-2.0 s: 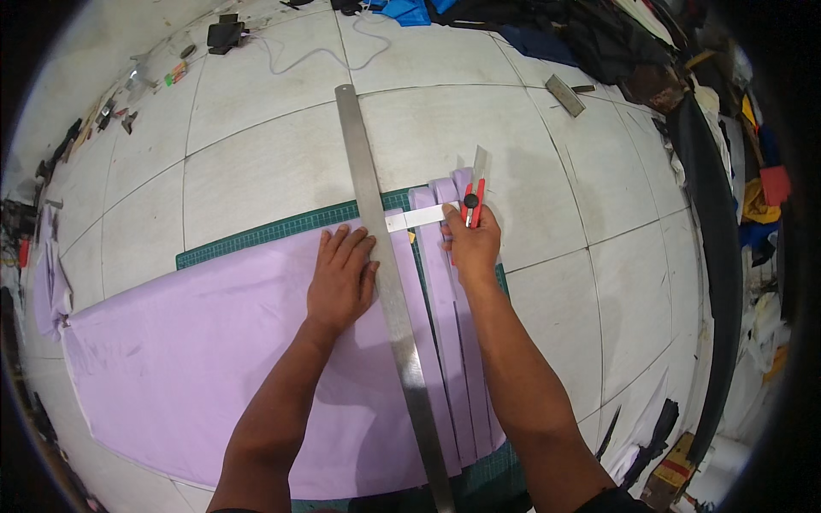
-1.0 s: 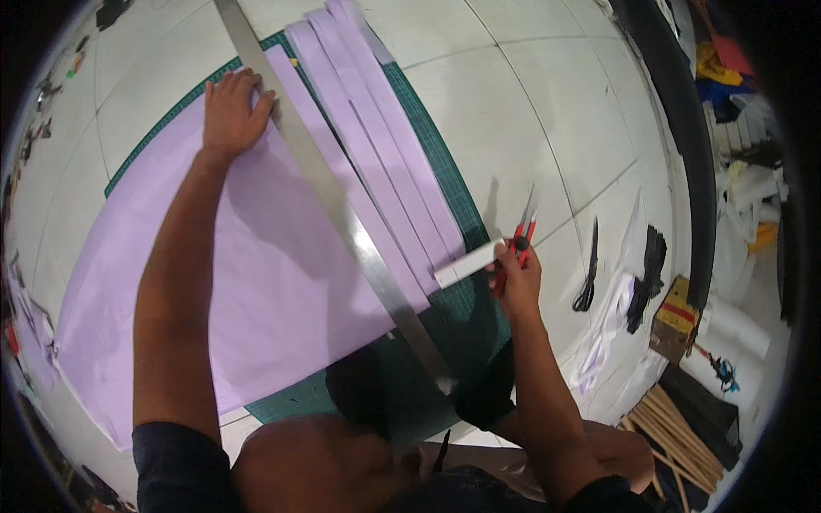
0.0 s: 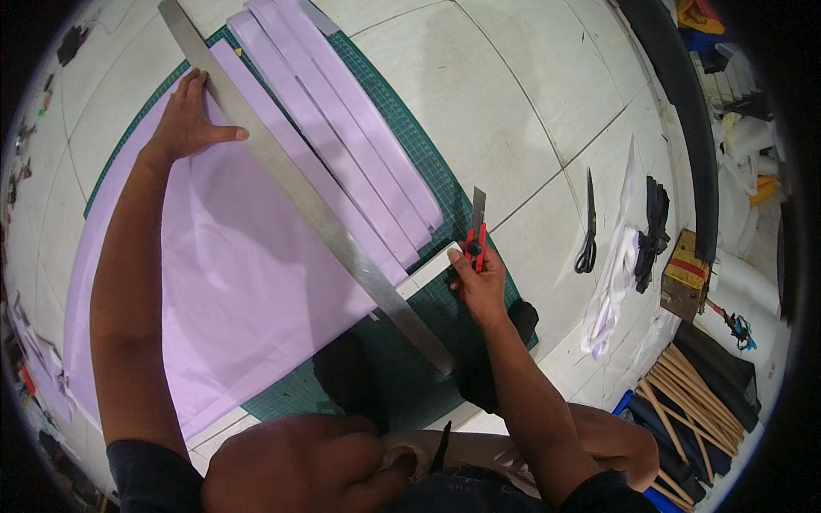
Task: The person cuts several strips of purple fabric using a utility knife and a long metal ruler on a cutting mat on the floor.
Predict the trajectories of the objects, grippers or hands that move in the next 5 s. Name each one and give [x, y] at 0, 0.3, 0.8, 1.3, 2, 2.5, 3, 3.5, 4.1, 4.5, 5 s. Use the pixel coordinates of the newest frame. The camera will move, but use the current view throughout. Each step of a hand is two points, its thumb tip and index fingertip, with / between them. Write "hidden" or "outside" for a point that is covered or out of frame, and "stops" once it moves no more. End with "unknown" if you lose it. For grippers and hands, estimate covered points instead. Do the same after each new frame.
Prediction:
red utility knife: [476, 244] [472, 241] [536, 201] [500, 189] [234, 71] [220, 62] [295, 159] [437, 332] [342, 153] [224, 60] [218, 58]
long metal ruler: [303, 195] [296, 193] [275, 151] stops
small white measuring strip: [427, 271] [422, 273] [488, 235] hidden hidden hidden [462, 211] stops
left hand: [238, 135]/[199, 73] [235, 141]/[198, 77] [239, 139]/[204, 73] [247, 139]/[210, 71] [226, 111]/[203, 59] [221, 107]/[218, 45] [220, 110]/[225, 47] [218, 104]/[222, 43] [225, 110]/[205, 38] [224, 108]/[202, 36] [222, 106]/[224, 42]
right hand: [452, 252]/[457, 247] [455, 250]/[458, 246] [519, 204]/[520, 205] [477, 200]/[484, 190] [240, 94]/[256, 84] [223, 86]/[236, 74] [308, 186]/[323, 176] [446, 351]/[454, 345] [342, 184]/[359, 172] [232, 84]/[245, 73] [227, 85]/[240, 70]

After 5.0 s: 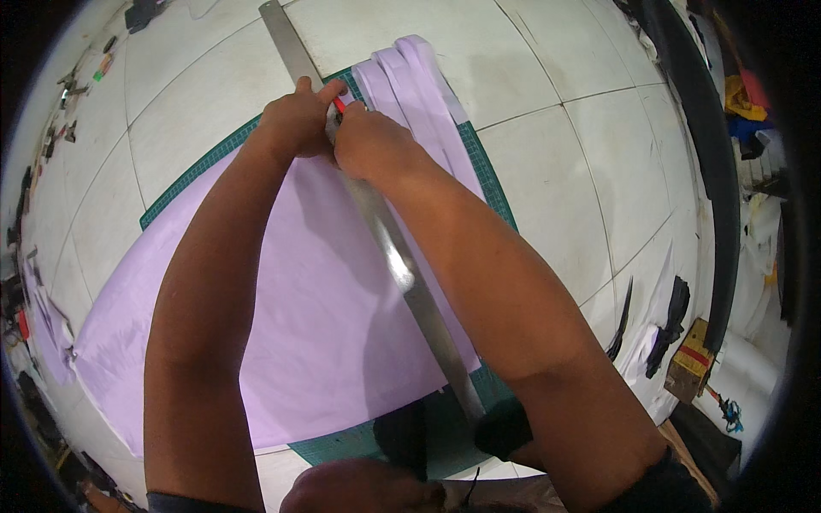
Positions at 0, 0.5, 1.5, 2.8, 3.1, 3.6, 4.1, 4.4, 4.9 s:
red utility knife: [340, 109] [439, 308] [401, 182] [424, 273] [487, 405] [469, 294] [343, 118] [342, 111] [427, 288]
left hand: [330, 159]/[340, 85] [328, 159]/[341, 89] [328, 156]/[322, 74] [310, 149]/[334, 96] [319, 144]/[337, 87] [325, 156]/[324, 74] [328, 154]/[322, 72] [325, 154]/[341, 88] [312, 145]/[337, 93]
right hand: [348, 145]/[360, 129] [451, 334]/[461, 327] [404, 216]/[419, 198] [429, 303]/[440, 293] [488, 419]/[498, 413] [469, 319]/[481, 311] [344, 150]/[360, 140] [343, 143]/[358, 129] [444, 317]/[449, 304]

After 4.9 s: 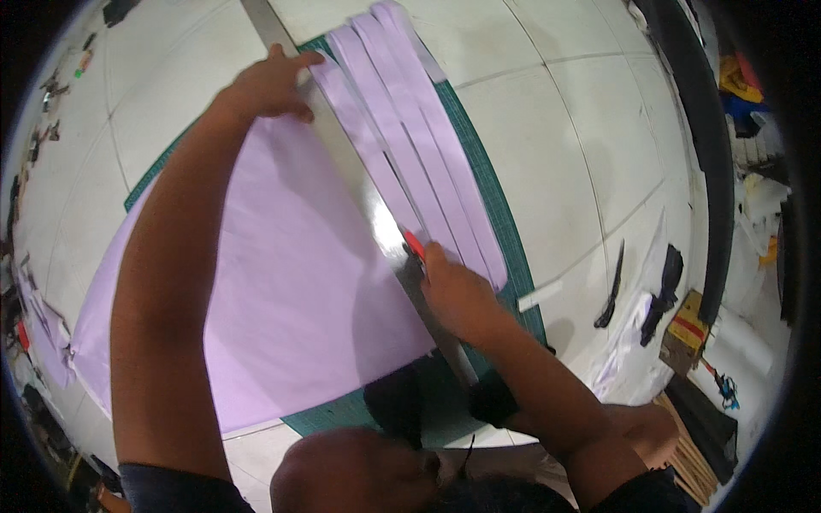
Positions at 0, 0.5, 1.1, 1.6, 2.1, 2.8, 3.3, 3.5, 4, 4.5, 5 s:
red utility knife: [416, 248] [503, 365] [497, 352] [382, 187] [328, 91] [401, 207] [477, 282] [473, 287] [484, 282] [493, 278] [494, 268]
purple fabric strip: hidden [400, 199] [394, 202] [366, 132] [332, 73] [332, 73] [389, 182] [382, 186] [390, 188] [387, 187] [397, 202]
left hand: [299, 114]/[322, 62] [309, 111]/[317, 45] [319, 72]/[311, 51] [287, 89]/[322, 61] [295, 82]/[323, 60] [299, 74]/[324, 54] [328, 70]/[307, 58] [321, 67]/[309, 55] [321, 57]/[312, 47] [310, 66]/[325, 49] [307, 69]/[319, 68]
right hand: [433, 276]/[438, 264] [504, 384]/[513, 381] [492, 372]/[503, 367] [389, 217]/[402, 213] [341, 119]/[347, 110] [419, 231]/[424, 221] [471, 303]/[481, 296] [467, 306]/[475, 299] [476, 301]/[481, 293] [484, 296]/[490, 290] [482, 287]/[489, 280]

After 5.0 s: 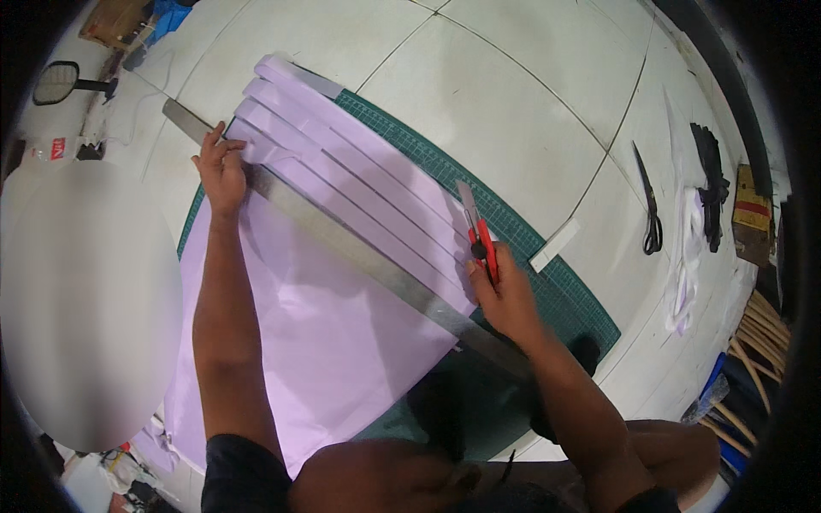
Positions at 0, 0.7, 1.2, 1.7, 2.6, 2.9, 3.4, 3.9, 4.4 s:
red utility knife: [481, 244] [479, 155] [478, 170] [498, 266] [486, 342] [483, 343] [543, 299] [540, 297] [482, 352]
long metal ruler: [333, 237] [333, 237] [333, 237] [333, 237] [318, 227] [313, 223] [339, 251] [339, 251] [331, 248]
left hand: [236, 151]/[247, 144] [385, 366]/[360, 339] [382, 364]/[360, 339] [316, 284]/[294, 267] [248, 197]/[234, 180] [244, 195]/[228, 180] [284, 150]/[274, 142] [304, 161]/[299, 151] [267, 200]/[234, 171]
right hand: [474, 269]/[482, 258] [460, 178]/[476, 181] [460, 198]/[474, 186] [482, 290]/[500, 273] [471, 363]/[486, 334] [466, 361]/[487, 334] [520, 306]/[539, 297] [520, 306]/[536, 299] [476, 375]/[495, 352]

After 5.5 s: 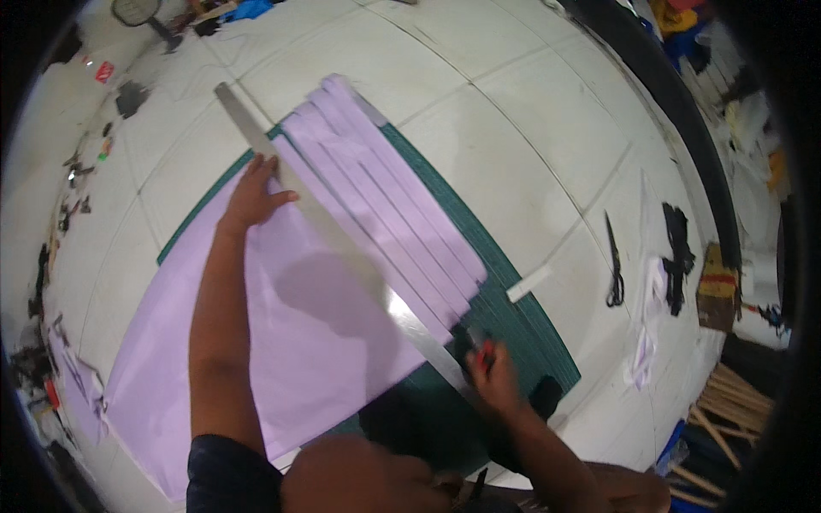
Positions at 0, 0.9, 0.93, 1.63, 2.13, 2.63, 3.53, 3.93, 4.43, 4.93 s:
red utility knife: [482, 360] [532, 306] [524, 309] [503, 310] [501, 310] [506, 312] [400, 135] [341, 106] stops
long metal ruler: [343, 248] [352, 270] [353, 270] [352, 273] [354, 272] [347, 258] [316, 222] [300, 205] [297, 200] hidden
small white measuring strip: [529, 283] [487, 325] [480, 328] [462, 326] [463, 326] [465, 329] [345, 156] [305, 139] stops
left hand: [292, 199]/[272, 157] [311, 237]/[276, 182] [310, 237]/[276, 182] [308, 236]/[278, 181] [309, 236]/[278, 181] [312, 234]/[281, 182] [289, 189]/[274, 169] stops
right hand: [470, 359]/[485, 349] [506, 311]/[512, 303] [500, 312]/[507, 304] [476, 314]/[488, 304] [475, 314]/[486, 304] [477, 317]/[490, 306] [369, 141]/[383, 141] [318, 123]/[331, 121] stops

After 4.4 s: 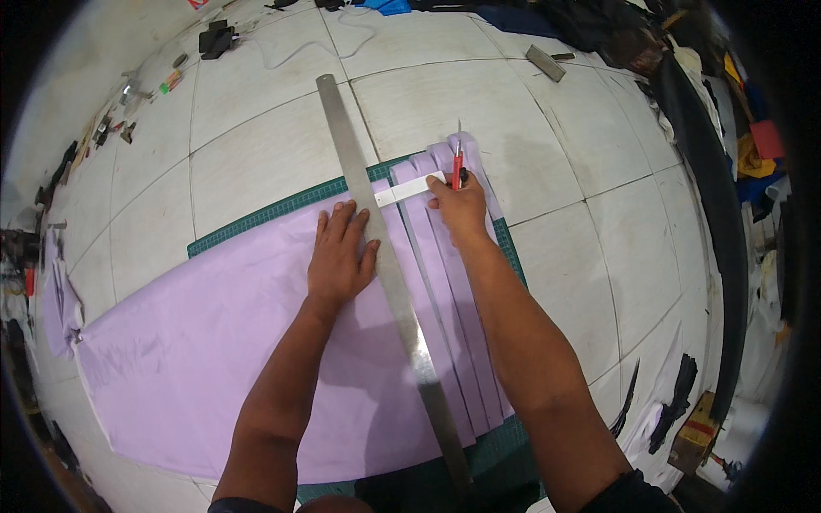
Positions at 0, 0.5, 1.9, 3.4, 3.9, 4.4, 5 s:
red utility knife: [458, 172] [457, 171] [526, 422] [408, 237] [386, 210] [384, 203] [455, 422]
long metal ruler: [389, 269] hidden [423, 371] [395, 303] stops
small white measuring strip: [408, 190] [407, 191] [490, 437] hidden hidden hidden [537, 433]
right hand: [430, 179]/[441, 181] [429, 178]/[440, 180] [505, 421]/[512, 413] [404, 265]/[419, 256] [388, 237]/[399, 227] [388, 235]/[395, 227] [455, 444]/[466, 437]

